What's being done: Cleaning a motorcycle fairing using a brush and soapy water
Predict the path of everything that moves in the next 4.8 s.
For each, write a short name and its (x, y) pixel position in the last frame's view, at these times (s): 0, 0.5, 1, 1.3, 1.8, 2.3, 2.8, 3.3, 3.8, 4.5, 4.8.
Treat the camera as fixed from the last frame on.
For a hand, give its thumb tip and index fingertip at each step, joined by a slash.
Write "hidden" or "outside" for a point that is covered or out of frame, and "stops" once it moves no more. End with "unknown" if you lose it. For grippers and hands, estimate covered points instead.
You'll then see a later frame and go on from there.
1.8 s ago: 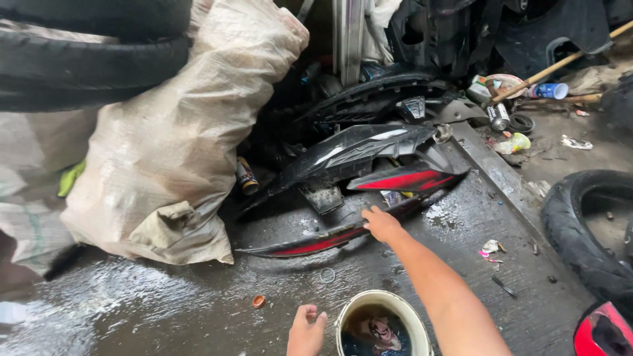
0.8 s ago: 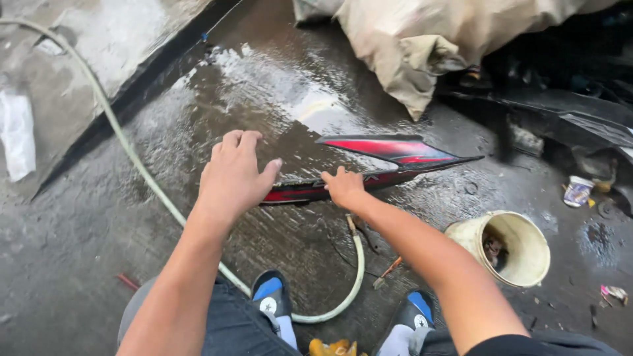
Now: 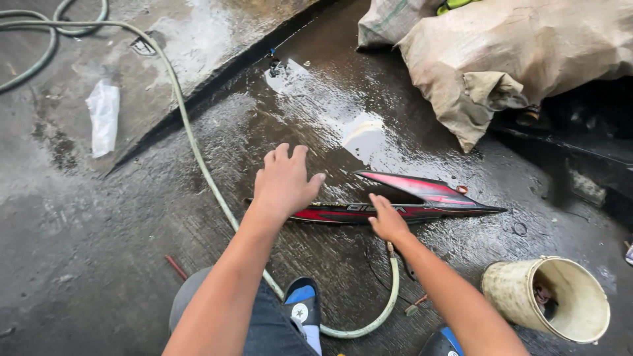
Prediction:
red and black motorcycle fairing: (374, 211) (382, 234) (382, 234) (382, 234) (382, 234) (382, 234) (382, 234) (382, 234) (382, 234) (399, 231) (404, 235)
pale green water hose: (203, 168) (192, 181) (195, 190) (200, 199) (208, 199) (211, 209) (207, 222) (212, 225) (208, 203) (235, 211) (247, 212)
left hand: (318, 178)/(302, 152) (325, 205)/(307, 187) (369, 251)/(375, 256) (365, 238)/(371, 241) (352, 236)/(361, 236) (363, 236)/(365, 240) (319, 242)/(321, 242) (291, 242)/(297, 243) (341, 228)/(350, 228) (376, 226)/(383, 217) (374, 222)/(380, 219)
right hand: (372, 220)/(373, 195) (377, 279)/(390, 277) (379, 284)/(376, 280) (373, 285)/(371, 287) (365, 278)/(365, 282) (367, 277)/(367, 281) (330, 272)/(333, 271) (312, 263)/(309, 261) (363, 260)/(364, 258) (405, 281)/(408, 280) (419, 288)/(419, 286)

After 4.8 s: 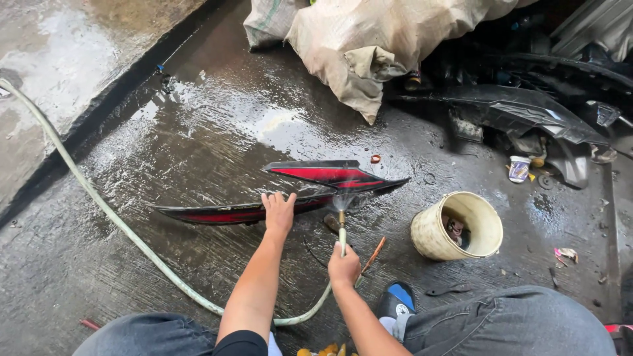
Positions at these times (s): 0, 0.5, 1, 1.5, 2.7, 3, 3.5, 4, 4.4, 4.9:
red and black motorcycle fairing: (305, 204) (292, 208) (283, 211) (297, 216) (287, 191) (284, 187) (283, 183) (287, 187) (287, 186) (291, 192)
pale green water hose: (127, 229) (121, 230) (103, 225) (108, 235) (119, 226) (113, 226) (130, 234) (126, 238) (102, 236) (103, 242)
left hand: (287, 202)/(291, 197) (281, 212)/(284, 204) (279, 207)/(281, 208) (281, 196)/(264, 222) (282, 225)/(269, 224) (281, 226)/(269, 230) (287, 225)/(273, 223) (290, 229)/(278, 225) (283, 223)/(279, 225) (287, 228)/(280, 224)
right hand: (335, 246)/(338, 245) (323, 237)/(324, 233) (295, 238)/(299, 232) (339, 246)/(339, 245) (312, 229)/(316, 230) (287, 229)/(291, 230) (335, 254)/(336, 255) (329, 245)/(331, 245) (266, 229)/(270, 225) (279, 234)/(283, 232)

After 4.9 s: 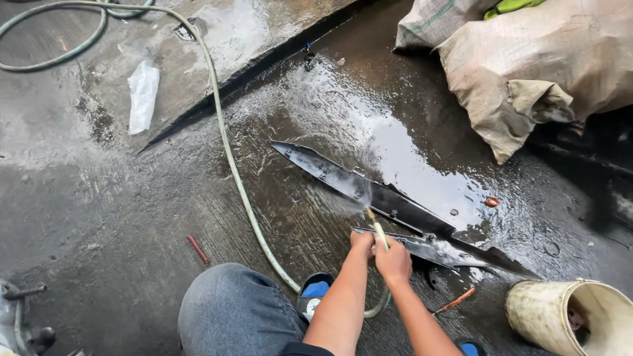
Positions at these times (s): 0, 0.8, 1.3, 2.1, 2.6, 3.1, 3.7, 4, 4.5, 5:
red and black motorcycle fairing: (388, 203) (400, 211) (406, 213) (406, 213) (406, 213) (406, 213) (405, 213) (401, 207) (401, 196) (416, 188)
pale green water hose: (237, 180) (249, 172) (238, 168) (233, 159) (223, 145) stops
dark-handled paintbrush: (429, 276) (429, 276) (429, 276) (429, 276) (429, 276) (429, 276) (429, 276) (444, 273) (487, 273) (512, 269)
left hand: (371, 235)/(364, 228) (407, 228)/(390, 236) (410, 242)/(415, 246) (406, 281)/(405, 284) (442, 183)/(433, 176) (420, 216)/(406, 220) (423, 235)/(407, 249) (424, 230)/(390, 235) (435, 205)/(404, 207) (421, 194)/(406, 184)
right hand: (378, 241)/(378, 240) (405, 267)/(399, 268) (414, 286)/(415, 279) (402, 318)/(401, 322) (399, 292)/(399, 288) (478, 315)/(468, 310) (442, 286)/(452, 286) (455, 287)/(458, 287) (497, 283)/(502, 281) (528, 279)/(530, 277)

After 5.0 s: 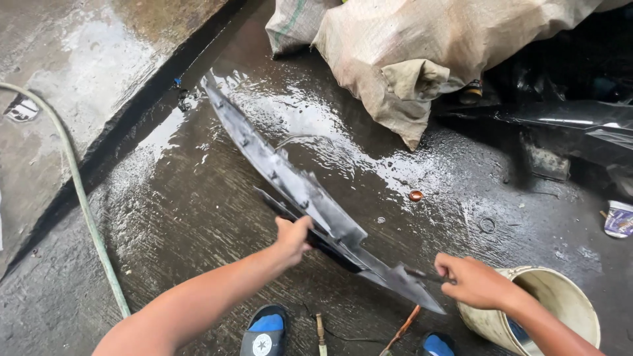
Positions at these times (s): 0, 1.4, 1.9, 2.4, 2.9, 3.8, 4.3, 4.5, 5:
red and black motorcycle fairing: (316, 210) (400, 244) (400, 230) (391, 191) (366, 229) (363, 229) stops
dark-handled paintbrush: (431, 277) (538, 252) (511, 267) (449, 280) (417, 275) stops
beige cloth rag: (415, 79) (415, 79) (415, 79) (415, 79) (415, 79) (399, 149) (443, 121) (457, 110) (450, 117)
left hand: (310, 228)/(295, 217) (347, 250)/(359, 225) (354, 223)/(363, 205) (350, 204)/(368, 176) (335, 237)/(353, 215) (334, 234)/(350, 212) (333, 230)/(349, 210) stops
right hand: (450, 285)/(450, 282) (567, 255)/(558, 250) (528, 271)/(526, 270) (472, 285)/(469, 277) (413, 213)/(409, 213) (418, 144)/(417, 146) (476, 107)/(474, 106) (495, 103)/(490, 101) (486, 105)/(480, 107)

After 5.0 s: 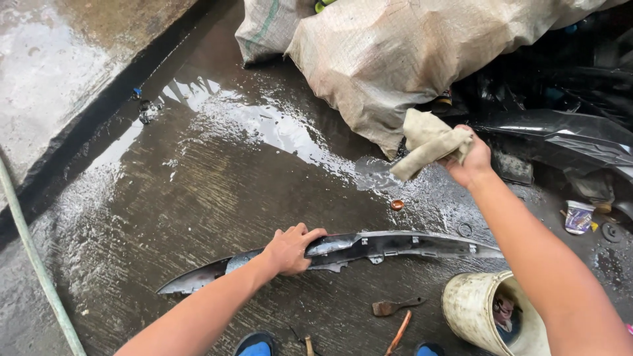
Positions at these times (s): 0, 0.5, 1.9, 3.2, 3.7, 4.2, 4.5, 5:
red and black motorcycle fairing: (341, 247) (339, 251) (331, 261) (339, 267) (374, 262) (389, 275) (388, 273) (395, 270)
dark-handled paintbrush: (397, 307) (397, 307) (386, 318) hidden (433, 282) (556, 322) (537, 295) (574, 257)
beige cloth rag: (431, 142) (387, 95) (368, 132) stops
orange toothbrush: (400, 332) (400, 332) (380, 352) hidden (393, 342) stops
left hand: (308, 257)/(324, 234) (308, 260)/(324, 237) (300, 234)/(311, 219) (213, 307)/(220, 271) (240, 300)/(244, 272) (259, 322)/(262, 302) (275, 327)/(265, 302) (286, 316)/(275, 293)
right hand: (465, 127)/(458, 129) (394, 116)/(387, 95) (382, 343)/(381, 339) (403, 291)/(402, 279) (457, 297)/(458, 287) (571, 329)/(568, 317) (528, 298)/(521, 291) (579, 260)/(575, 252)

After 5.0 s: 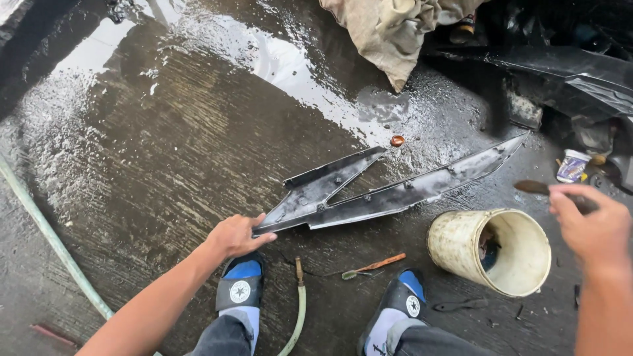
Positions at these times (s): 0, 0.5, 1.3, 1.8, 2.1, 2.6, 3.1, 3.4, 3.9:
red and black motorcycle fairing: (381, 202) (389, 194) (387, 200) (390, 201) (389, 202) (376, 209) (375, 210) (370, 211) (366, 213)
dark-handled paintbrush: (554, 193) (402, 156) (391, 160) (393, 165) (390, 169) (369, 186) (370, 178) (374, 174) (368, 178)
left hand: (272, 236)/(261, 216) (291, 237)/(280, 222) (291, 240)/(279, 227) (292, 241)/(279, 227) (291, 240)/(278, 226) (291, 241)/(278, 227) (291, 241)/(278, 228) (290, 244)/(278, 232) (287, 243)/(277, 233)
right hand: (556, 198)/(554, 191) (401, 159)/(402, 155) (390, 165)/(390, 162) (388, 170)/(385, 164) (387, 177)/(387, 169) (372, 189)/(370, 185) (370, 182)/(368, 178) (368, 181)/(369, 176) (364, 186)/(363, 179)

